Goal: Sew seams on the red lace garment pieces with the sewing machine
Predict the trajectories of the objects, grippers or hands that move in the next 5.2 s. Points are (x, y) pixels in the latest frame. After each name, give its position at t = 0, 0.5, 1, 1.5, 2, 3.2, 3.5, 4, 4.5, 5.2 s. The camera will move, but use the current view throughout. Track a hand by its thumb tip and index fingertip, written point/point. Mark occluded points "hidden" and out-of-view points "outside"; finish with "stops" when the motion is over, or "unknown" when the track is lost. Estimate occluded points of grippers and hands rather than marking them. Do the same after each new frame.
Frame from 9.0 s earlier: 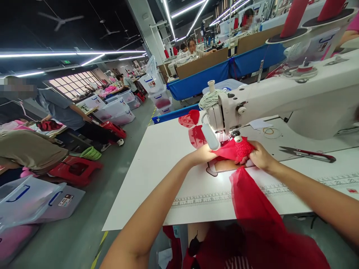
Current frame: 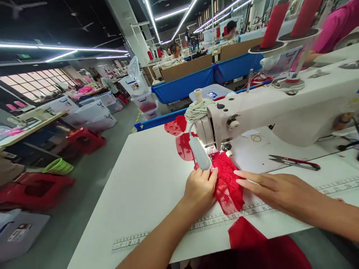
left hand: (223, 183)/(217, 169) (220, 183)/(217, 169) (218, 181)/(218, 170) (221, 181)/(218, 169) (218, 179)/(215, 167) (212, 178)/(215, 168) (212, 178)/(215, 167) (212, 178)/(214, 178) (222, 184)/(217, 171) (220, 190)/(219, 171)
right hand: (264, 191)/(241, 186) (232, 175)/(232, 182) unknown

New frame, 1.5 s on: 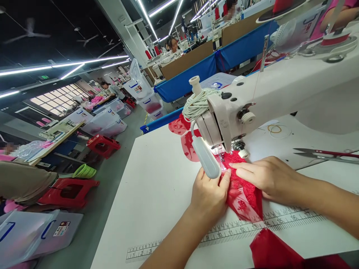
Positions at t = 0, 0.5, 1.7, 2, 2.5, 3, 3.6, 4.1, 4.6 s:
left hand: (235, 184)/(230, 170) (231, 182)/(227, 167) (224, 181)/(227, 169) (224, 180)/(227, 168) (224, 182)/(227, 181) (238, 189)/(230, 172) (235, 195)/(232, 172) (234, 191)/(230, 168) (228, 180)/(228, 175)
right hand: (249, 177)/(247, 182) (250, 177)/(243, 179) (250, 176)/(240, 179) (248, 174)/(236, 175) (251, 170)/(246, 179) (247, 175)/(247, 183) (249, 173)/(245, 180) (252, 170)/(248, 179) (247, 179)/(235, 178)

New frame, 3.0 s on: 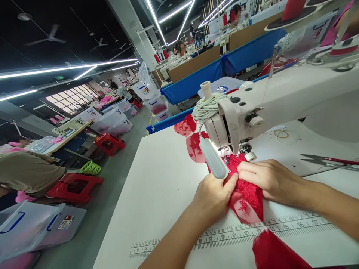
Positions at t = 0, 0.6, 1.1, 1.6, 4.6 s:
red lace garment with sheer fabric panel: (245, 193) (246, 192) (246, 190) (245, 187) (243, 172)
left hand: (243, 192)/(235, 175) (240, 197)/(237, 175) (239, 193)/(235, 170) (233, 182)/(233, 177) (230, 174)/(224, 179)
right hand: (252, 178)/(252, 186) (254, 177)/(250, 184) (257, 173)/(253, 182) (253, 182)/(240, 180) (253, 167)/(253, 171)

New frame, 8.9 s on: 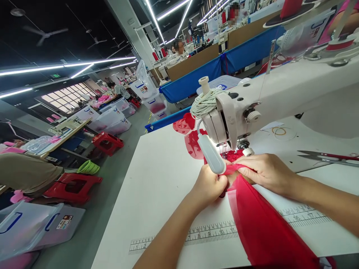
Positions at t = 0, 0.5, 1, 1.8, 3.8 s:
left hand: (221, 174)/(234, 171) (227, 173)/(227, 184) (260, 209)/(238, 177) (270, 220)/(236, 175) (273, 217)/(232, 169)
right hand: (240, 165)/(234, 171) (251, 164)/(240, 168) (254, 166)/(258, 179) (254, 160)/(256, 175) unknown

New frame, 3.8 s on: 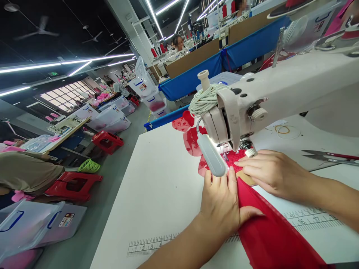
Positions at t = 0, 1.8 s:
left hand: (276, 221)/(233, 170) (258, 200)/(234, 169)

